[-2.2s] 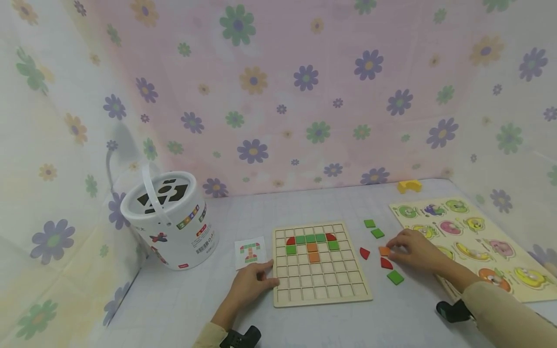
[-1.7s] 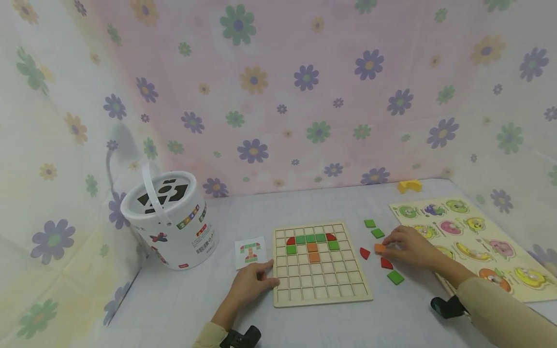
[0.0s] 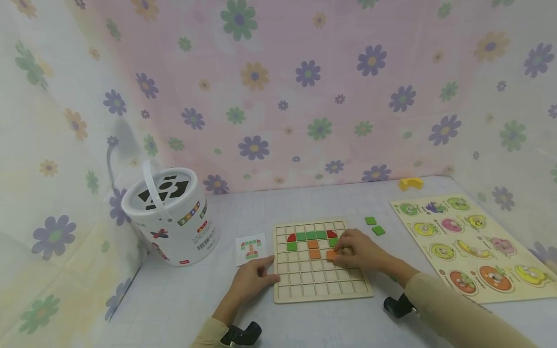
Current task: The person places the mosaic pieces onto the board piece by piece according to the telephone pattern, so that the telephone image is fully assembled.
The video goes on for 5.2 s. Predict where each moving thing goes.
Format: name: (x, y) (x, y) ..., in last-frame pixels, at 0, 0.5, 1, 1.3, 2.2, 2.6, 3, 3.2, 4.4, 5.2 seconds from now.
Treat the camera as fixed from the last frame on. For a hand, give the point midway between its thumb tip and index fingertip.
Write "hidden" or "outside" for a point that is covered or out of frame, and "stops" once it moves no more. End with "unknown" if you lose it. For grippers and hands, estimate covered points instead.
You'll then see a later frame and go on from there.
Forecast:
orange square tile: (332, 255) (327, 257) (325, 260) (325, 260) (317, 263) stops
right hand: (339, 258) (335, 261) (332, 264) (332, 264) (323, 266) (323, 266) (324, 266) (326, 261) (371, 255) (373, 256)

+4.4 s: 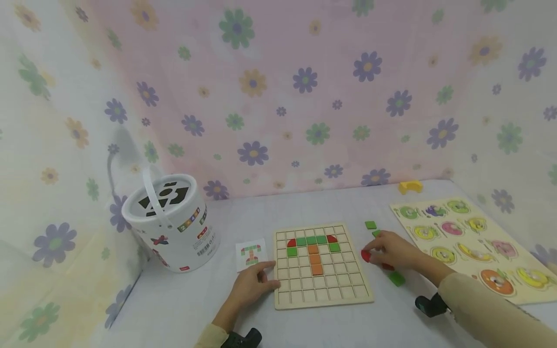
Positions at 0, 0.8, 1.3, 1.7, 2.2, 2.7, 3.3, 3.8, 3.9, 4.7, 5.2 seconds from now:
red quarter-circle tile: (366, 255) (368, 254) (349, 254) (331, 260) (327, 266) stops
right hand: (372, 259) (373, 260) (355, 260) (338, 267) (337, 274) (336, 275) (335, 274) (332, 272) (333, 272) stops

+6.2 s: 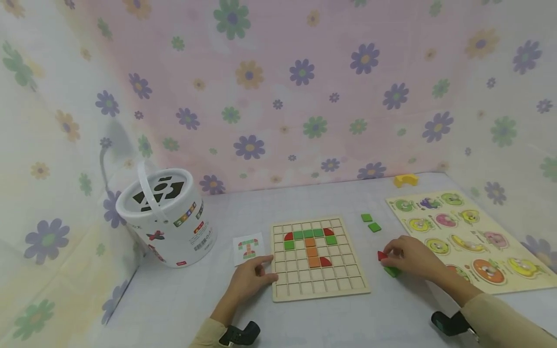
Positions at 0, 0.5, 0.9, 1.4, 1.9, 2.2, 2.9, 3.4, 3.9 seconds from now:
red quarter-circle tile: (383, 256) (379, 252) (378, 251) (361, 244) (338, 242) (316, 248) (302, 262) stops
right hand: (388, 262) (384, 259) (382, 258) (365, 250) (342, 247) (320, 253) (306, 266) stops

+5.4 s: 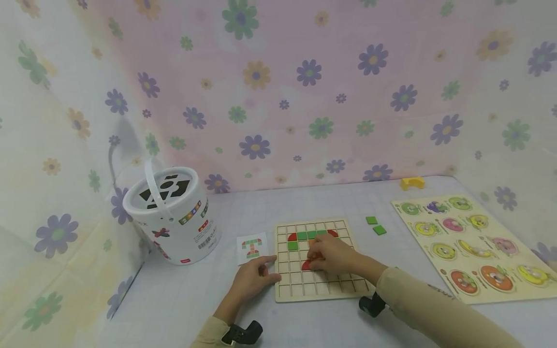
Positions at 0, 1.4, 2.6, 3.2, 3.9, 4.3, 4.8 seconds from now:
green square tile: (372, 220) (370, 219) (363, 223) (328, 243) (308, 273) stops
right hand: (315, 265) (379, 223) (370, 226) (334, 246) (314, 277) stops

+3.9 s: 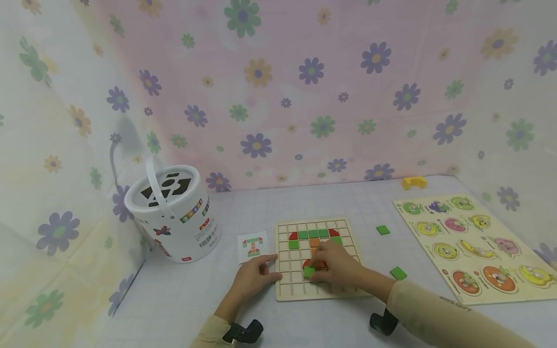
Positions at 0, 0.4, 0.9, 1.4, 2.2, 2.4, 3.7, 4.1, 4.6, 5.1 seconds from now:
green square tile: (398, 274) (398, 274) (398, 274) (398, 274) (398, 274) (398, 274) (397, 274) (398, 274) (386, 264) (356, 260)
right hand: (314, 276) (313, 279) (314, 278) (314, 278) (316, 279) (323, 273) (403, 277) (405, 276) (395, 268) (364, 265)

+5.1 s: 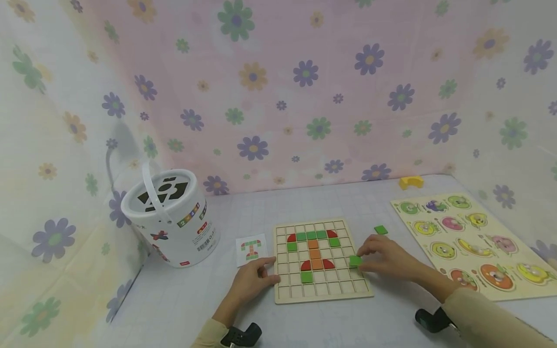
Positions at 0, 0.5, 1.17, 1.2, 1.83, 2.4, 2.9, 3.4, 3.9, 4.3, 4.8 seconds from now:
green square tile: (354, 261) (327, 272) (321, 275) stops
right hand: (363, 265) (334, 276) (328, 280) (328, 280) (326, 280) (326, 279) (328, 278) (353, 260) (387, 235) stops

